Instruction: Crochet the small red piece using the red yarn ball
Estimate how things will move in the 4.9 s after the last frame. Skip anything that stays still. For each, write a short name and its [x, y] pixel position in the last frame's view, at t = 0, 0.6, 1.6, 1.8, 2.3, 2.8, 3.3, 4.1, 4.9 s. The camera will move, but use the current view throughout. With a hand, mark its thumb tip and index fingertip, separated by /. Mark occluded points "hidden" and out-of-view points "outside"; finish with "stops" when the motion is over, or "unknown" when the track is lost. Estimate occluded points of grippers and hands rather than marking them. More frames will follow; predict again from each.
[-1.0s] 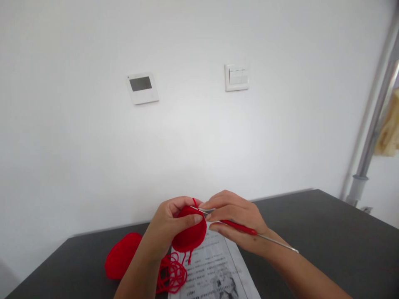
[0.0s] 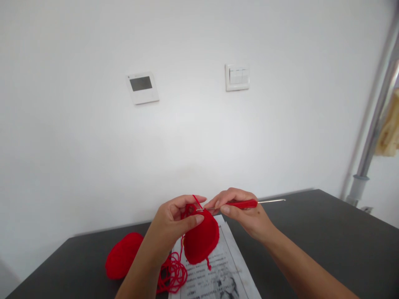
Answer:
crochet hook with red grip: [241, 205] [245, 205] [248, 218] [244, 229] [234, 238] [230, 247] [229, 245] [236, 250] [231, 242]
small red crochet piece: [201, 236] [199, 241] [199, 235] [196, 231] [193, 224] [194, 220] [196, 223] [196, 230] [197, 221]
left hand: [206, 216]/[205, 201] [204, 219]/[204, 206] [202, 213]/[203, 205] [197, 210]/[199, 200] [191, 205]/[197, 199] [190, 203]/[195, 196] [193, 205]/[199, 198] [198, 199]/[196, 206] [195, 200]/[195, 203]
right hand: [221, 209]/[218, 208] [225, 212]/[222, 213] [219, 219]/[215, 226] [218, 223]/[210, 231] [210, 224]/[202, 228] [206, 224]/[197, 221] [206, 219]/[197, 214] [207, 227]/[199, 218] [209, 219]/[198, 212]

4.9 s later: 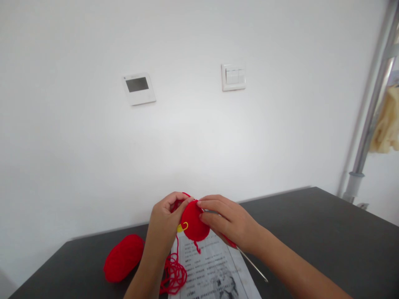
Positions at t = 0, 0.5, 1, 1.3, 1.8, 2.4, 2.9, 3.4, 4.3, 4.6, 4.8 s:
crochet hook with red grip: [229, 242] [226, 240] [226, 243] [229, 244] [230, 240] [241, 218] [248, 201] [238, 202] [233, 209] [232, 204] [236, 211]
small red crochet piece: [195, 221] [196, 217] [192, 224] [192, 223] [188, 220] [191, 223] [193, 233] [186, 239] [194, 251] [185, 232] [182, 234]
left hand: [193, 200]/[192, 203] [188, 193]/[196, 196] [192, 210]/[196, 200] [193, 205]/[197, 196] [190, 204]/[194, 195] [196, 205]/[199, 202] [204, 215]/[202, 206] [197, 221]/[198, 209] [210, 236]/[210, 225] [197, 216]/[195, 205] [193, 216]/[196, 206]
right hand: [207, 219]/[196, 212] [203, 221]/[199, 220] [201, 224]/[198, 222] [204, 223]/[199, 221] [204, 225]/[198, 222] [213, 215]/[205, 218] [224, 204]/[218, 212] [225, 203]/[221, 212] [228, 205]/[223, 215] [221, 201]/[219, 207] [223, 212]/[217, 215]

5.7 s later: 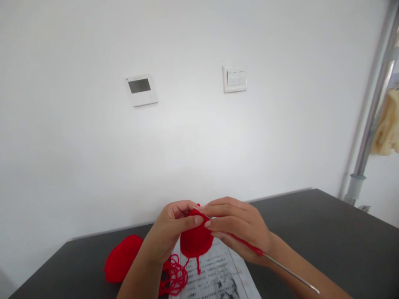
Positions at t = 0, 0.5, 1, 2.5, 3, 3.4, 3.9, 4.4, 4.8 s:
crochet hook with red grip: [249, 246] [247, 198] [250, 180] [229, 206] [248, 203] [242, 215] [231, 231] [222, 245] [229, 239]
small red crochet piece: [196, 234] [213, 225] [230, 195] [205, 247] [208, 228] [199, 222] [201, 218] [200, 220] [195, 227]
left hand: [206, 219]/[204, 214] [199, 198]/[208, 214] [162, 192]/[165, 194] [161, 190]/[174, 177] [188, 199]/[199, 208] [201, 199]/[202, 189] [200, 198]/[199, 189] [195, 196]/[194, 198] [199, 201]/[196, 205]
right hand: [214, 232]/[204, 230] [224, 197]/[220, 202] [238, 174]/[236, 179] [210, 211]/[208, 217] [220, 202]/[216, 205] [212, 209]/[205, 209] [209, 215]/[202, 211] [203, 225]/[198, 219] [204, 228]/[200, 220]

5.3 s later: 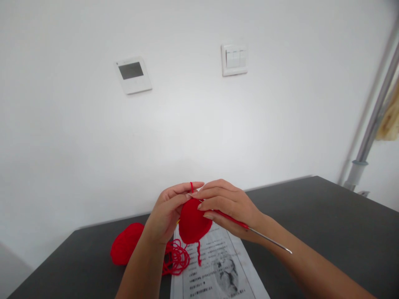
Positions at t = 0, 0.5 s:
left hand: [195, 195]/[200, 185] [205, 204]/[204, 184]

